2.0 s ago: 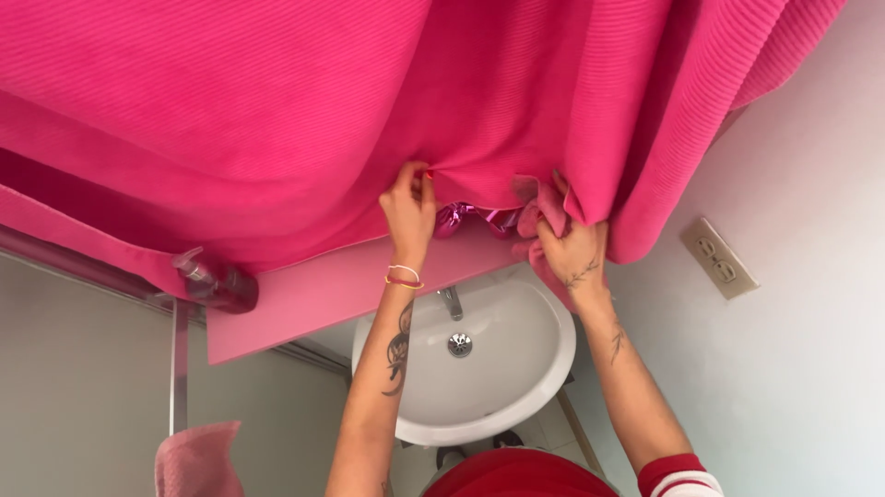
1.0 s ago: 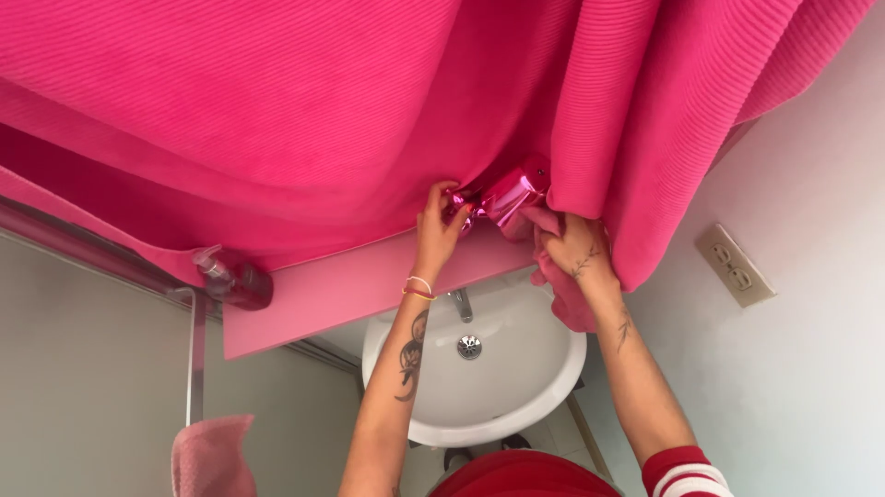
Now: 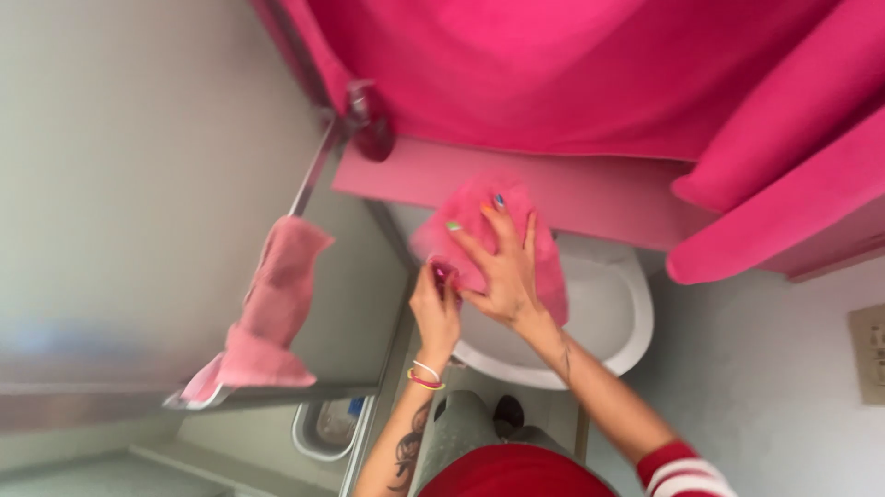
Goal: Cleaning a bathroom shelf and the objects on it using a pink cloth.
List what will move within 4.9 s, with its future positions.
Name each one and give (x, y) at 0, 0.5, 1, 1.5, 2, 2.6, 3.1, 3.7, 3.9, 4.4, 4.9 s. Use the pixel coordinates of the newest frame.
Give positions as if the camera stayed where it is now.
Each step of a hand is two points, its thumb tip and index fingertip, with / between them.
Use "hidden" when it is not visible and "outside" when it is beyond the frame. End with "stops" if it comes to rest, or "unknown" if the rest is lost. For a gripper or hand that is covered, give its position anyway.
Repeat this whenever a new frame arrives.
pink cleaning cloth: (491, 246) (434, 291) (356, 295) (387, 308) (447, 324) (419, 301) (409, 314) (424, 312) (422, 317) (413, 362) (427, 384)
metallic pink balloon dog lamp: (444, 275) (386, 297) (381, 367) (350, 380) (342, 370) (338, 325) (322, 348) (344, 326) (355, 323) (365, 311) (390, 309)
left hand: (450, 273)/(446, 263) (370, 312)/(370, 301) (360, 340)/(360, 327) (340, 357)/(339, 344) (343, 364)/(319, 330) (324, 340)/(307, 315) (320, 361)/(306, 334) (327, 341)/(317, 318) (332, 333)/(322, 312) (327, 322)/(317, 296) (343, 310)/(343, 287)
right hand: (450, 284)/(457, 228) (441, 274)/(456, 232) (401, 307)/(385, 274) (395, 321)/(405, 282) (406, 288)/(400, 289) (406, 299)/(417, 273) (416, 277)/(412, 257) (413, 322)/(422, 305) (399, 334)/(408, 323) (402, 348)/(399, 333) (414, 326)/(412, 320)

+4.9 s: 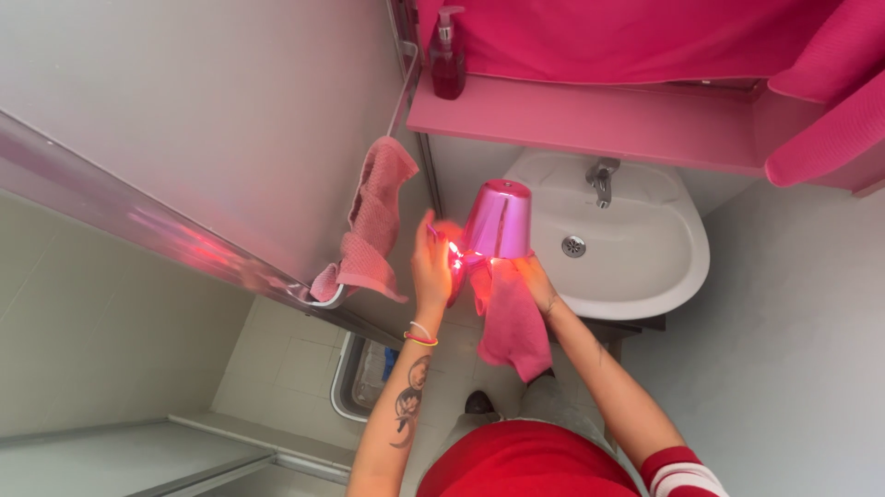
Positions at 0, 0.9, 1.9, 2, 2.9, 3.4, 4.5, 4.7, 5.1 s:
pink cleaning cloth: (512, 315) (522, 305) (546, 243) (550, 243) (569, 242) (565, 236) (545, 226) (521, 218) (532, 237)
metallic pink balloon dog lamp: (487, 235) (496, 231) (496, 245) (498, 243) (526, 227) (530, 216) (498, 225) (486, 229) (469, 232)
left hand: (443, 234)/(439, 213) (525, 239)/(460, 182) (483, 245)/(464, 202) (490, 244)/(469, 200) (507, 227)/(504, 182) (549, 217)/(502, 179) (506, 208)/(472, 190) (490, 208)/(459, 190) (475, 216)/(441, 190)
right hand: (500, 258)/(494, 255) (523, 258)/(517, 257) (535, 253)/(535, 220) (527, 263)/(534, 226) (567, 193)/(542, 192) (566, 191)/(552, 200) (527, 251)/(529, 222) (529, 250)/(511, 229) (515, 253)/(522, 250)

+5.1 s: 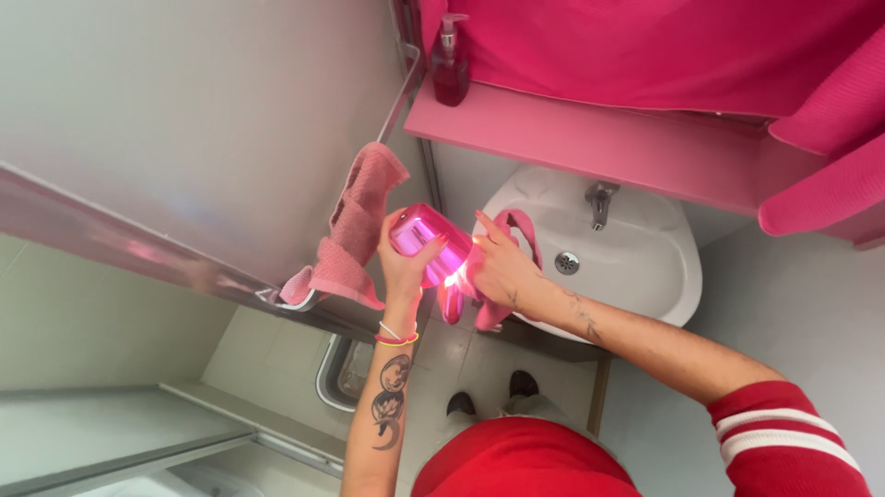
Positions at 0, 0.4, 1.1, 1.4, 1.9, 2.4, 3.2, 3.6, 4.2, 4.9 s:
pink cleaning cloth: (506, 262) (488, 265) (487, 268) (478, 293) (532, 309) (505, 299) (527, 331) (507, 371) (522, 297) (568, 285)
metallic pink balloon dog lamp: (438, 254) (423, 249) (418, 275) (415, 278) (417, 260) (441, 280) (461, 280) (462, 286) (448, 269) (466, 236)
left hand: (445, 239)/(414, 209) (423, 230)/(389, 209) (414, 270)/(362, 258) (397, 271)/(355, 258) (379, 252)/(368, 242) (431, 265)/(393, 243) (441, 268)/(431, 228) (442, 281)/(440, 226) (431, 247)/(404, 235) (440, 224)/(412, 212)
right hand: (486, 277)/(495, 274) (486, 308)/(477, 279) (430, 299)/(436, 284) (416, 324)/(427, 317) (535, 313)/(534, 304) (480, 296)/(484, 265) (516, 304)/(507, 295) (530, 295)/(508, 297) (495, 291)/(517, 260) (632, 245)/(628, 243)

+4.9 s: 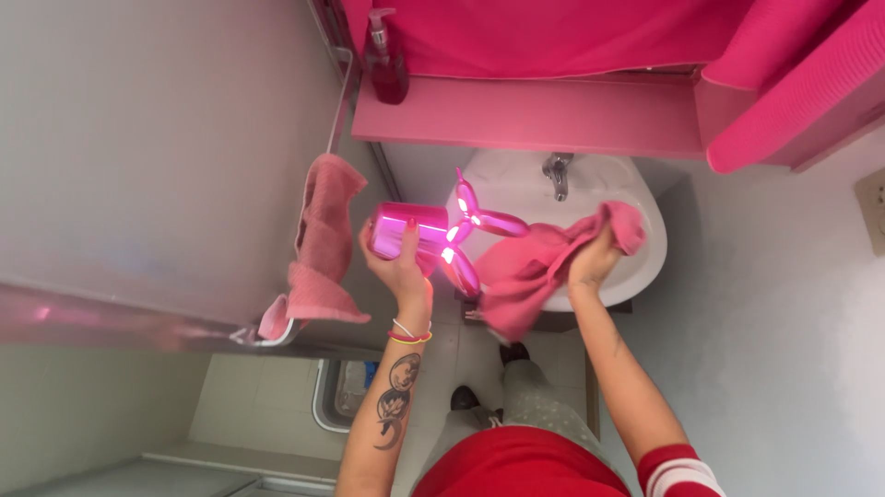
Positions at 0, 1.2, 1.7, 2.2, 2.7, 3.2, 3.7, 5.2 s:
pink cleaning cloth: (546, 262) (549, 177) (546, 176) (574, 137) (545, 130) (568, 177) (536, 202) (498, 236)
metallic pink balloon dog lamp: (437, 232) (473, 67) stops
left hand: (408, 225)/(377, 217) (483, 85)/(432, 29) (471, 79)/(437, 35) (567, 183)/(560, 162) (519, 138)/(528, 123) (546, 182)/(549, 163) (462, 186)/(474, 187) (407, 210)/(407, 190)
right hand: (602, 213)/(598, 211) (580, 155)/(569, 147) (586, 152)/(575, 143) (549, 147)/(549, 136) (539, 146)/(555, 109) (575, 186)/(571, 171) (588, 191)/(573, 174) (579, 223)/(598, 184)

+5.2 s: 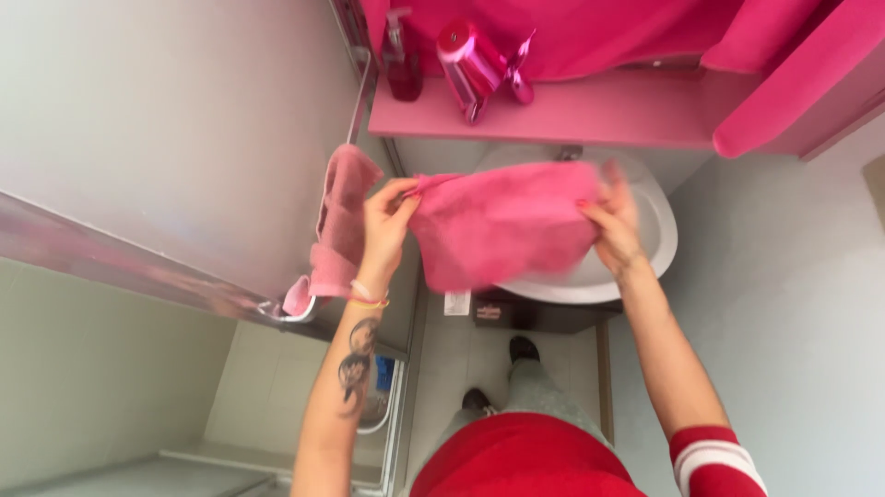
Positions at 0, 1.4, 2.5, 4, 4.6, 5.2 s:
pink cleaning cloth: (503, 224) (580, 217) (609, 149) (575, 140) (622, 112) (621, 109)
left hand: (417, 199)/(417, 180) (490, 216)/(498, 202) (596, 125)/(600, 114) (546, 113)/(548, 94) (548, 102)/(549, 80) (546, 100)/(547, 76)
right hand: (581, 210)/(598, 174) (642, 172)/(601, 178) (634, 156)/(652, 131) (572, 155)/(576, 132) (578, 105)/(578, 81) (583, 113)/(580, 79)

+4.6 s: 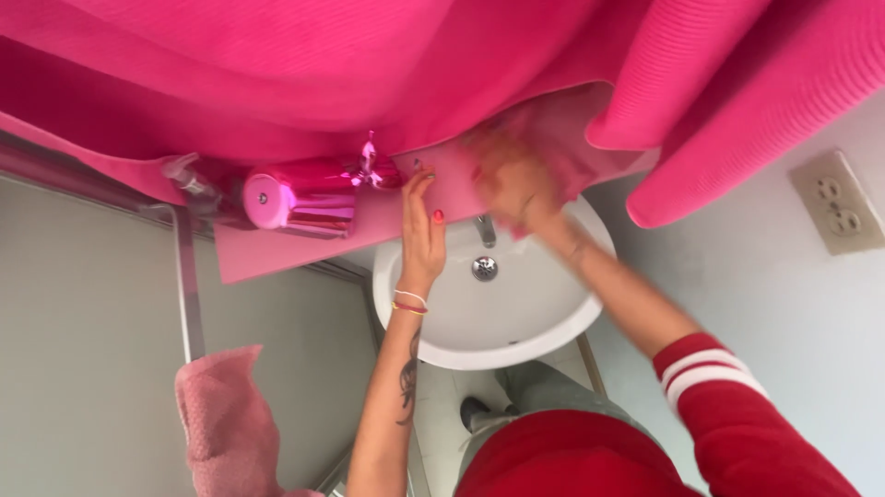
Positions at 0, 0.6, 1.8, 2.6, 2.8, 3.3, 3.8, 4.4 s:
pink cleaning cloth: (532, 168) (531, 169) (555, 170) (531, 172) (588, 159) (595, 205) (508, 240) (598, 245)
metallic pink balloon dog lamp: (318, 195) (318, 195) (318, 195) (318, 195) (318, 195) (318, 195) (318, 195) (382, 228)
left hand: (442, 209)/(433, 176) (439, 205)/(430, 173) (432, 179)/(427, 145) (429, 175)/(424, 140) (429, 178)/(424, 141) (431, 177)/(425, 144) (370, 252)/(296, 262) (405, 211)/(307, 211)
right hand: (479, 175)/(470, 144) (488, 183)/(471, 146) (508, 181)/(482, 142) (484, 167)/(458, 143) (540, 154)/(539, 147) (564, 187)/(558, 157) (497, 266)/(481, 212) (617, 242)/(605, 207)

